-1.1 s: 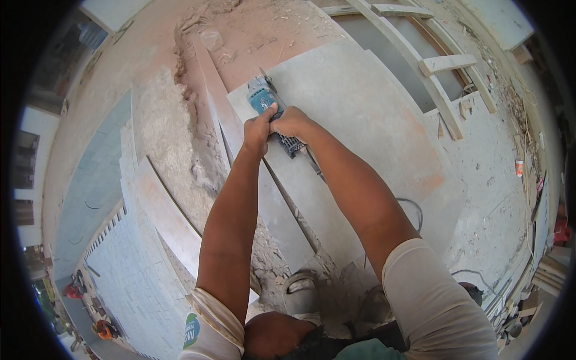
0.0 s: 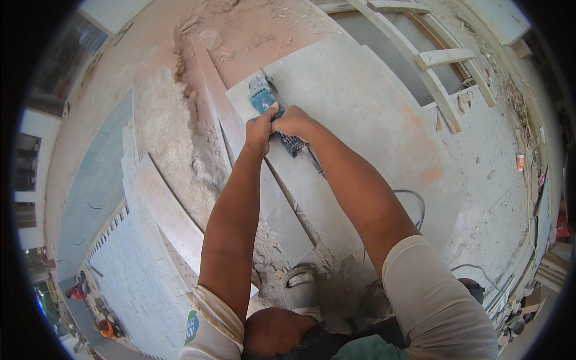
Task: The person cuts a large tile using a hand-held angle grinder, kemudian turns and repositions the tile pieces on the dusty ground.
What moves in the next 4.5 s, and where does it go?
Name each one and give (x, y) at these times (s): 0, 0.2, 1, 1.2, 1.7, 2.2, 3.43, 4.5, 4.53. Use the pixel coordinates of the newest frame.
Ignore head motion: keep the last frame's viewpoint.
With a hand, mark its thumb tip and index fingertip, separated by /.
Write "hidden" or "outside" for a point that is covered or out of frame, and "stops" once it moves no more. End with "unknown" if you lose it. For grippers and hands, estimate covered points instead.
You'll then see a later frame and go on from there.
teal angle grinder: (269, 107) (268, 108) (272, 112) (272, 114) (274, 115) (276, 118) (280, 124) stops
left hand: (275, 106)/(276, 114) (275, 106)/(277, 116) (279, 111)/(281, 120) (280, 112)/(282, 122) (281, 114)/(282, 123) (283, 117)/(284, 126) (288, 122)/(289, 132) (291, 126)/(292, 136) (291, 127)/(292, 136)
right hand: (272, 131)/(282, 127) (272, 131)/(282, 128) (277, 137)/(287, 132) (278, 138)/(287, 133) (278, 140)/(288, 135) (280, 143)/(291, 138) (286, 148)/(294, 144) (289, 152)/(297, 148) (289, 152)/(297, 148)

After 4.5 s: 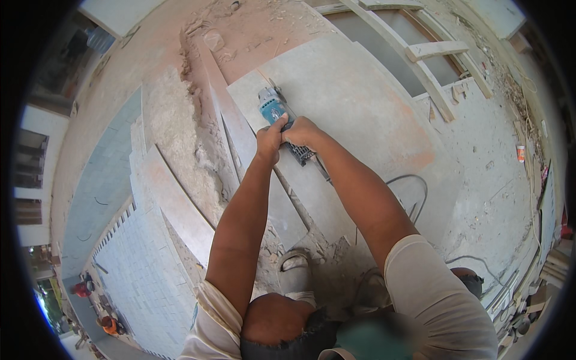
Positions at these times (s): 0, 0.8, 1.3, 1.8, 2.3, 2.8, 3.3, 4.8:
teal angle grinder: (278, 118) (280, 121) (280, 122) (283, 125) (285, 126) (286, 128) (288, 131) (291, 138)
left hand: (285, 116)/(287, 126) (287, 120)/(289, 129) (288, 121)/(290, 130) (290, 124)/(292, 133) (291, 125)/(293, 135) (293, 128)/(294, 137) (296, 131)/(296, 138) (303, 136)/(303, 143)
right hand: (284, 140)/(292, 137) (286, 144)/(294, 140) (286, 146)/(294, 141) (288, 148)/(297, 144) (288, 151)/(298, 145) (291, 152)/(299, 148) (293, 156)/(303, 149) (298, 161)/(307, 151)

